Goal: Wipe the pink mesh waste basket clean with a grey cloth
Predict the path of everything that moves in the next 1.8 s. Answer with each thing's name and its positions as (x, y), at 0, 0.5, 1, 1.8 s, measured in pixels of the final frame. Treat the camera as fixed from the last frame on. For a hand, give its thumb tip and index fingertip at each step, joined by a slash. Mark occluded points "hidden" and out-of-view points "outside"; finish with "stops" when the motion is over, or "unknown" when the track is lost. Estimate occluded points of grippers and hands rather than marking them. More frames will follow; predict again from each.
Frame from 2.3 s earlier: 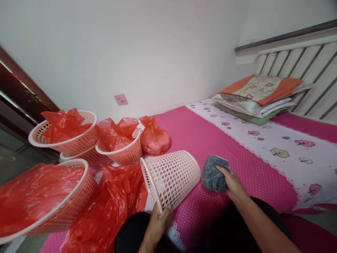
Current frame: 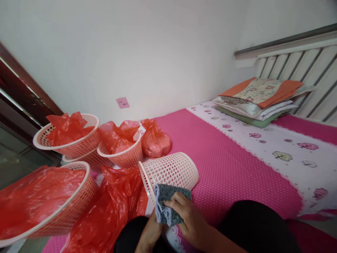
grey cloth: (171, 202) (175, 208) (177, 224) (224, 184)
left hand: (171, 210)/(173, 202) (171, 226)/(174, 204) (166, 204)/(168, 192) (167, 206)/(168, 192)
right hand: (178, 222)/(161, 208) (185, 225)/(168, 218) (180, 236)/(170, 231) (225, 177)/(222, 177)

